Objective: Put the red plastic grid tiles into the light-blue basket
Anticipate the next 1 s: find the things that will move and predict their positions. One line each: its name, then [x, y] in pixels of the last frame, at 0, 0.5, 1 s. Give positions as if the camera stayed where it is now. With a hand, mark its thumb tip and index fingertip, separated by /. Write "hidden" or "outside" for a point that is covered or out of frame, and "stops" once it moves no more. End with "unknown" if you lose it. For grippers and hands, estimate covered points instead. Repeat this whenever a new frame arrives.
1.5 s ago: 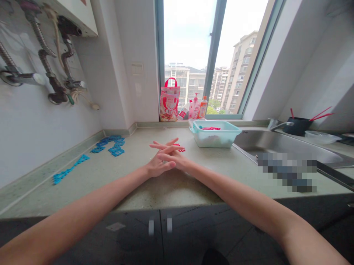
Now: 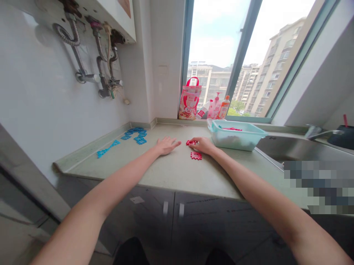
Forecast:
red plastic grid tile: [193, 142] [196, 148] [193, 150]
red plastic grid tile: [190, 144] [194, 150] [192, 152]
right hand: [188, 146]/[188, 145] [195, 153]/[191, 148] [194, 156]/[188, 152]

